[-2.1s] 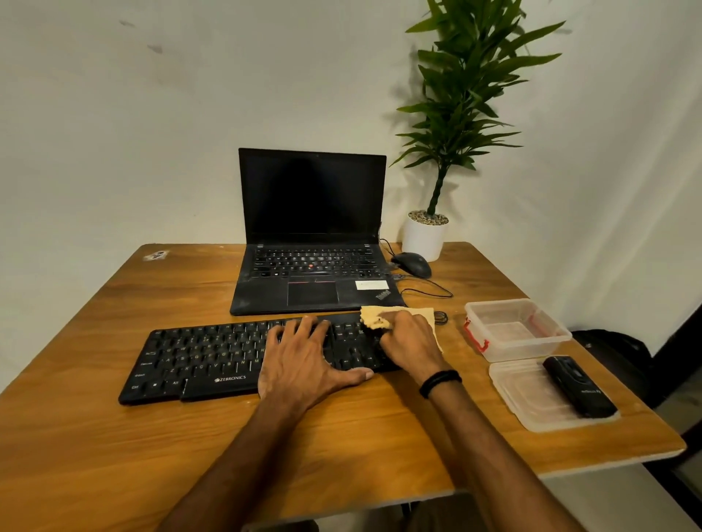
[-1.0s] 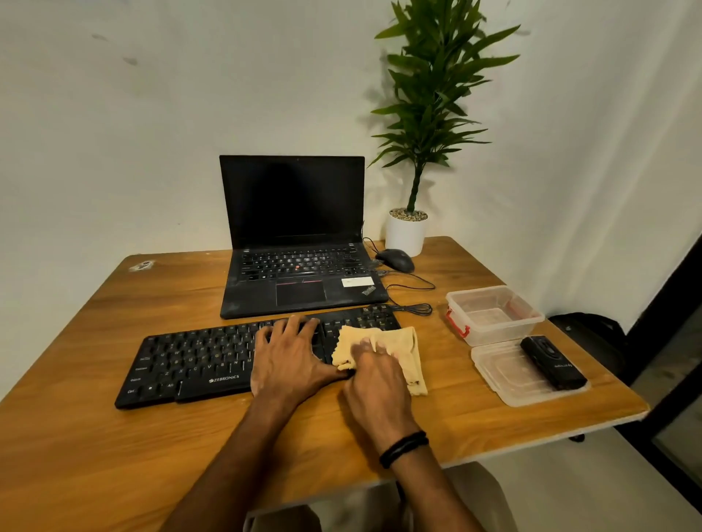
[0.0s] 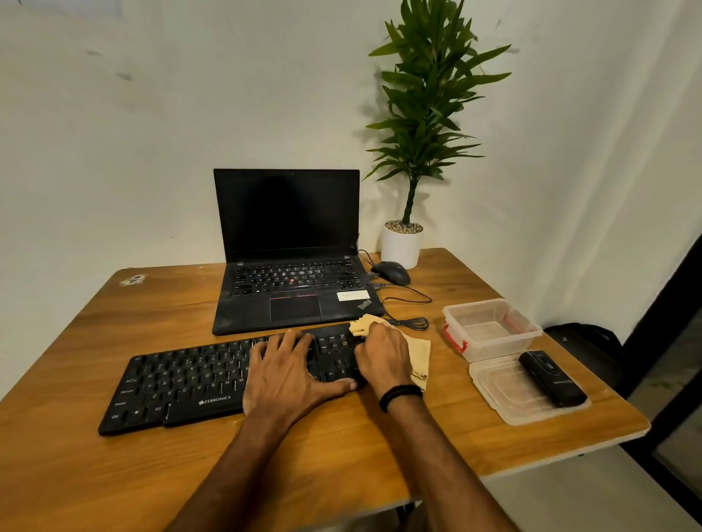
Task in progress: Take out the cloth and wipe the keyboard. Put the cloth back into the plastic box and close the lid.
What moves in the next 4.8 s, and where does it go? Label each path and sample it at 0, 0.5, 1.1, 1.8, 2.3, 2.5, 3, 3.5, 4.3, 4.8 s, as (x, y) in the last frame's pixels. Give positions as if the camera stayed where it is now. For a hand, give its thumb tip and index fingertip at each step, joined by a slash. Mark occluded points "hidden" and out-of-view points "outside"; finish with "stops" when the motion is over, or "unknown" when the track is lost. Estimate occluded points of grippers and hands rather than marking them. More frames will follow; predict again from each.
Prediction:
yellow cloth: (401, 347) (396, 348) (383, 343) (352, 352) (407, 374) (423, 383) (470, 408) (456, 414) (495, 417) (495, 417)
black keyboard: (248, 375) (248, 375) (248, 375) (248, 375) (248, 375) (248, 375) (248, 375) (248, 375) (303, 357) (306, 352)
left hand: (357, 382)/(309, 332) (357, 380)/(308, 329) (354, 380)/(308, 328) (325, 362)/(294, 307) (349, 375)/(318, 331) (385, 367)/(383, 363) (448, 381)/(440, 371) (416, 389)/(409, 367) (251, 386)/(150, 362) (254, 378)/(157, 359)
right hand: (365, 341)/(370, 338) (358, 347)/(366, 337) (365, 361)/(344, 330) (316, 367)/(305, 343) (418, 343)/(412, 332) (435, 354)/(427, 343) (503, 395)/(530, 373) (477, 391)/(492, 362) (386, 362)/(400, 359) (389, 355)/(401, 350)

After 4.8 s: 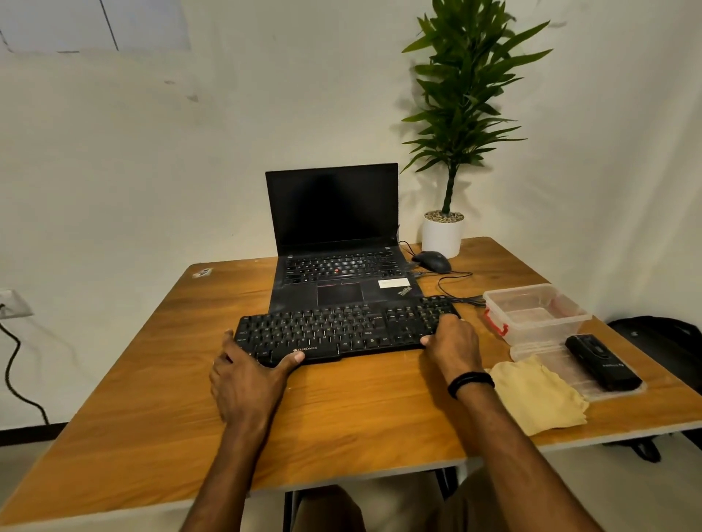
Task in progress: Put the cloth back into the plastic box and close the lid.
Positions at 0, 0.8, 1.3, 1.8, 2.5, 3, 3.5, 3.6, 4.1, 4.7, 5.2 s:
yellow cloth: (536, 395) (511, 401) (482, 375) (450, 390) (436, 372) (450, 349) (541, 280) (547, 279) (541, 299) (562, 303) (562, 303)
black rectangular device: (602, 362) (602, 362) (602, 362) (602, 362) (602, 362) (602, 362) (602, 362) (602, 362) (602, 362) (602, 362) (581, 297)
left hand: (304, 351)/(225, 333) (480, 364)/(462, 354) (446, 328)/(448, 336) (464, 337)/(465, 322) (420, 361)/(416, 339) (425, 323)/(418, 329) (504, 280)/(501, 274) (519, 281)/(513, 274) (508, 306)/(504, 298) (527, 310)/(522, 305) (510, 295)/(503, 279)
right hand: (427, 335)/(439, 331) (519, 358)/(539, 340) (498, 344)/(504, 346) (455, 377)/(450, 332) (440, 366)/(443, 316) (465, 318)/(473, 307) (547, 278)/(562, 265) (553, 275)/(567, 263) (555, 294)/(548, 294) (550, 334)/(602, 321) (572, 324)/(574, 298)

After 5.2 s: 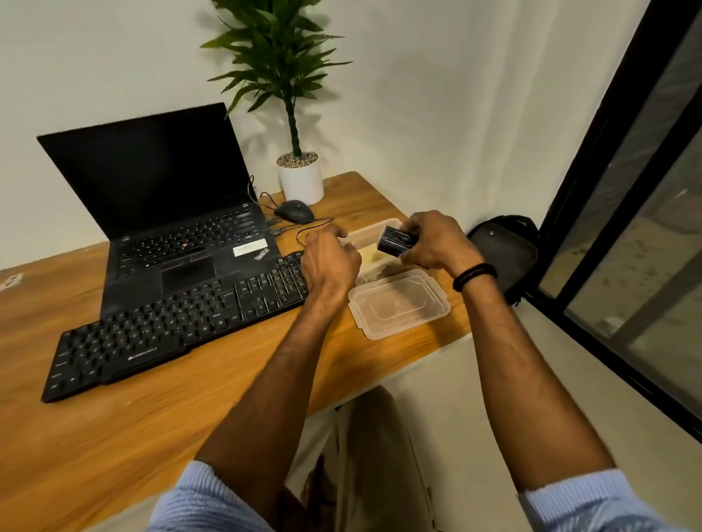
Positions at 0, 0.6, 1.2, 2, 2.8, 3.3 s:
clear plastic lid: (399, 303) (399, 303) (402, 305) (374, 233) (374, 243) (373, 243)
black rectangular device: (399, 241) (365, 250) (375, 248) stops
left hand: (350, 246)/(343, 229) (347, 250)/(333, 242) (355, 307)/(353, 320) (344, 244)/(330, 235) (345, 255)/(343, 262) (345, 257)/(341, 264)
right hand: (400, 265)/(404, 237) (374, 260)/(361, 245) (437, 275)/(446, 284) (410, 222)/(416, 209) (405, 230)/(410, 236) (404, 231)/(408, 227)

